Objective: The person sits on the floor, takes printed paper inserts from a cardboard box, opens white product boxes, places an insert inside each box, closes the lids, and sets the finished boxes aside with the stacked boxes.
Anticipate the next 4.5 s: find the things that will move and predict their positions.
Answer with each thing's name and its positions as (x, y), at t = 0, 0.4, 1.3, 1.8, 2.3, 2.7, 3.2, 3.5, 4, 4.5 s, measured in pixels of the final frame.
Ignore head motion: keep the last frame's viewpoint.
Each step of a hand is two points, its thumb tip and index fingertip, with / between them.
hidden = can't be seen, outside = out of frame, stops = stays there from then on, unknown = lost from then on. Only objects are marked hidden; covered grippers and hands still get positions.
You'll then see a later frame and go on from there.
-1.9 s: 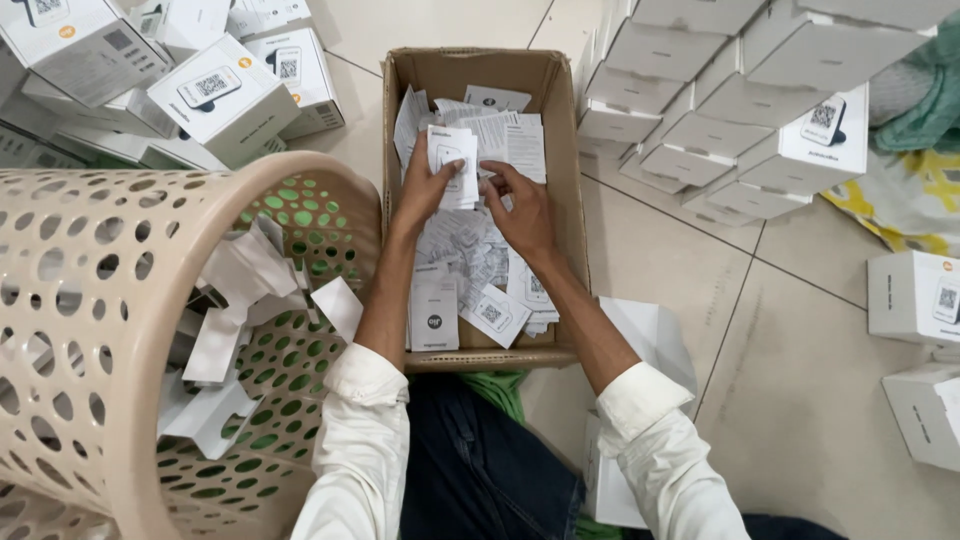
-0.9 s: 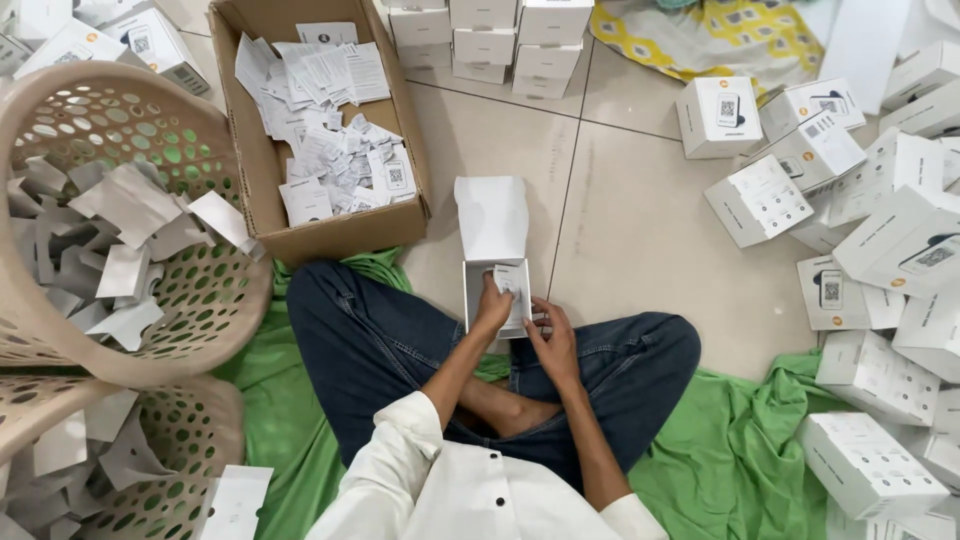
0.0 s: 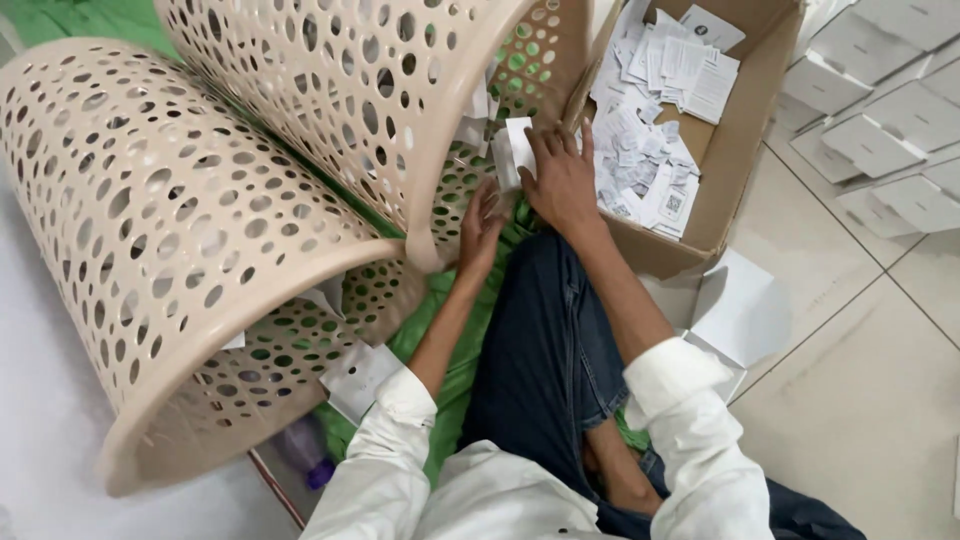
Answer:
folded white cardboard tray with slot: (513, 153) (502, 162) (624, 381) (696, 400) (683, 395) (678, 384) (685, 367) stops
white cardboard insert with flaps and hole: (360, 380) (360, 380) (360, 380) (360, 380) (360, 380) (360, 380) (360, 380) (356, 353) (420, 374) (634, 400)
left hand: (501, 218)/(489, 181) (523, 225)/(483, 182) (630, 380)/(634, 354) (734, 403)/(734, 383) (713, 399)/(729, 386) (706, 380)/(716, 382) (479, 372)/(487, 353) (320, 365)/(294, 346) (408, 363)/(391, 345) (652, 433)/(670, 366)
right hand: (522, 170)/(530, 128) (496, 216)/(490, 178) (754, 449)/(767, 423) (774, 449)/(788, 419) (762, 437)/(774, 425) (743, 422)/(746, 411) (525, 356)/(518, 340) (376, 372)/(354, 347) (426, 370)/(412, 358) (678, 464)/(717, 403)

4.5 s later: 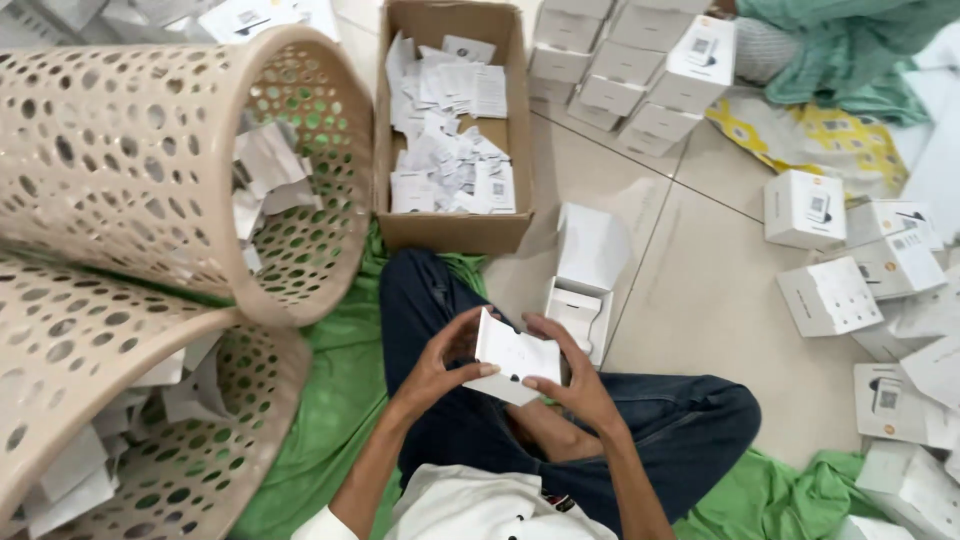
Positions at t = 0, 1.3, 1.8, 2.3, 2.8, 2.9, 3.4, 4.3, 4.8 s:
white cardboard insert with flaps and hole: (513, 360) (550, 386) (562, 373) (562, 375) (566, 378) (565, 378) (562, 373) (589, 383) (615, 399)
left hand: (492, 368)/(489, 310) (497, 339)/(501, 333) (509, 354)/(513, 338) (508, 355)/(512, 335) (511, 361)/(518, 337) (511, 360)/(518, 337) (505, 357)/(514, 336) (561, 414)/(581, 346) (574, 418)/(597, 354)
right hand: (524, 382)/(531, 320) (626, 416)/(629, 386) (649, 399)/(652, 381) (650, 410)/(649, 385) (651, 410)/(654, 383) (650, 411)/(653, 384) (642, 415)/(649, 385) (651, 408)/(654, 374) (660, 414)/(662, 377)

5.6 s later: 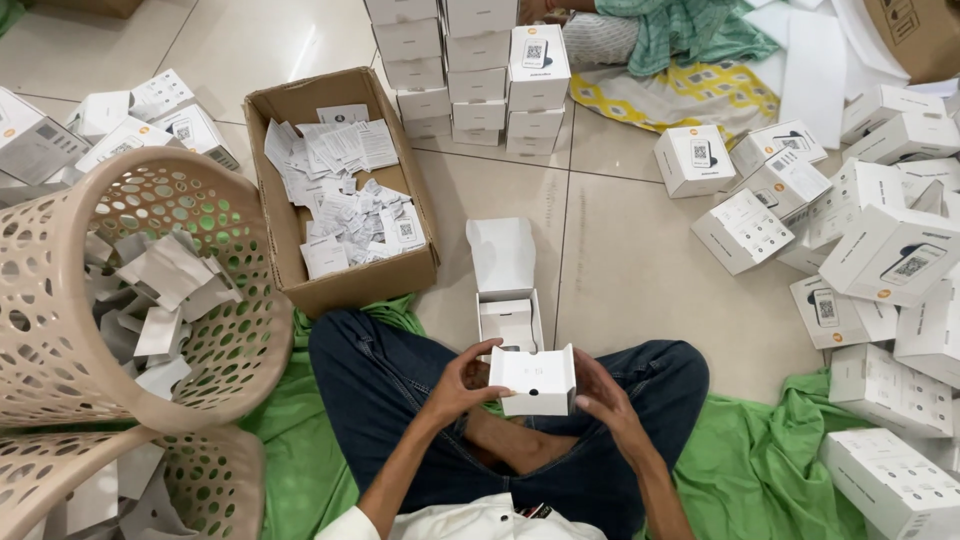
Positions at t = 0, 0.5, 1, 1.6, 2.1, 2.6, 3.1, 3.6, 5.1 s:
white product box with round seal: (509, 320) (509, 320) (509, 320) (500, 314) (506, 320) (512, 321) (498, 332) (508, 312) (514, 299)
white cardboard insert with flaps and hole: (533, 380) (520, 353) (502, 314) (501, 319) hidden hidden hidden hidden hidden
left hand: (507, 394)/(502, 342) (486, 373)/(486, 326) (478, 332)/(475, 287) (495, 285)/(462, 254) (490, 329)/(475, 282) (485, 338)/(478, 283) (479, 364)/(479, 303) (499, 355)/(477, 311) (485, 349)/(481, 299)
right hand: (576, 401)/(576, 352) (557, 369)/(551, 319) (534, 328)/(524, 280) (513, 277)/(533, 249) (527, 315)/(525, 283) (530, 321)/(522, 288) (533, 352)/(525, 299) (523, 340)/(539, 310) (540, 325)/(547, 315)

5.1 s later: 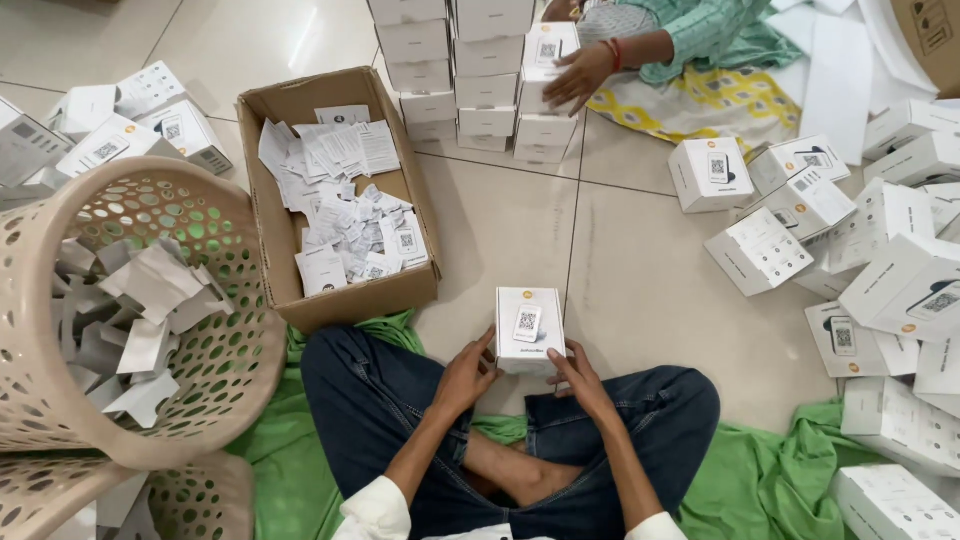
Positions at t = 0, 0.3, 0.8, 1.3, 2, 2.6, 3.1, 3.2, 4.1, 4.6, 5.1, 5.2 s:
white product box with round seal: (528, 328) (526, 327) (564, 102) (531, 74) stops
white product box with QR picture: hidden hidden hidden hidden outside outside outside outside (510, 362) (500, 342) (497, 331) (494, 329)
left hand: (496, 378)/(493, 325) (494, 373)/(492, 357) (542, 162)/(525, 129) (578, 263)/(583, 250) (791, 533)/(812, 529) outside outside outside (484, 390)/(491, 380) (474, 381)/(479, 376) (468, 332)/(473, 300) (473, 310)/(455, 257)
right hand: (555, 355)/(561, 340) (550, 359)/(560, 340) (595, 128)/(601, 126) (634, 251)/(637, 226) outside outside outside outside (533, 370)/(560, 336) (528, 358)/(532, 335) (527, 349)/(527, 334) (522, 350)/(521, 334)

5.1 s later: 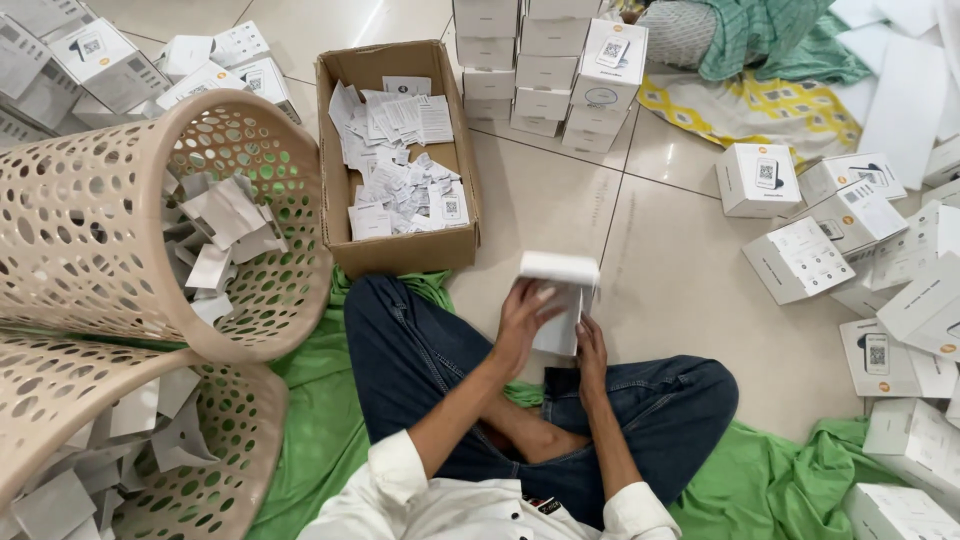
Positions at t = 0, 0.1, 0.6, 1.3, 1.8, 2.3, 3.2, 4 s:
white product box with QR picture: (555, 307) (549, 308) (551, 325) (544, 330) stops
bunch of printed paper inserts with QR code: hidden hidden hidden hidden hidden hidden (373, 127) (349, 114)
paper leaflet with Jio logo: (406, 87) (406, 87) (406, 87) (406, 87) (406, 87) (406, 87) (406, 87) (385, 70)
left hand: (541, 294)/(545, 269) (550, 273)/(534, 226) (527, 334)/(536, 304) (382, 170)/(382, 152) (398, 177)/(384, 161) (382, 149)/(375, 139) (377, 125)/(352, 113) (341, 114)/(338, 106)
right hand: (582, 327)/(581, 315) (577, 327)/(576, 314) (571, 336)/(577, 319) (428, 194)/(420, 184) (437, 160)/(431, 149) (434, 160)/(424, 152) (415, 124)/(414, 111) (398, 76)/(403, 78)

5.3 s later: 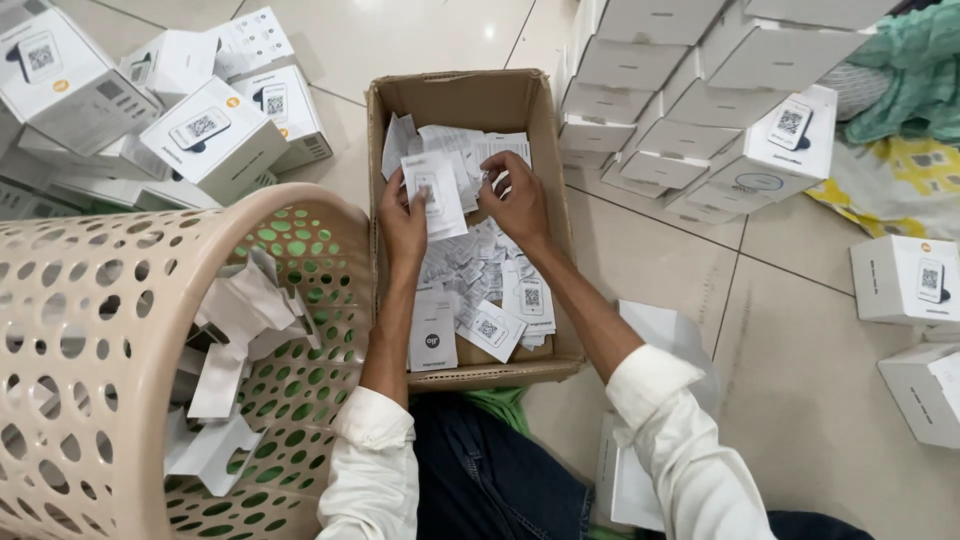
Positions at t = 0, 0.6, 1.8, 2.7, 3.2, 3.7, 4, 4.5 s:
bunch of printed paper inserts with QR code: (435, 193) (597, 410) (623, 430) stops
folded white cardboard tray: hidden hidden hidden hidden (273, 349) (316, 351) (536, 520) outside
left hand: (426, 190)/(415, 165) (618, 429)/(620, 407) (608, 500)/(587, 446) (283, 325)/(270, 318) (310, 401)/(259, 383) (307, 358)/(292, 348) outside/(502, 504) (648, 538)/(657, 505)
right hand: (485, 187)/(487, 174) (638, 456)/(639, 425) (704, 509)/(725, 482) (276, 306)/(253, 280) (314, 386)/(300, 368) outside/(422, 538) outside outside/(713, 520)

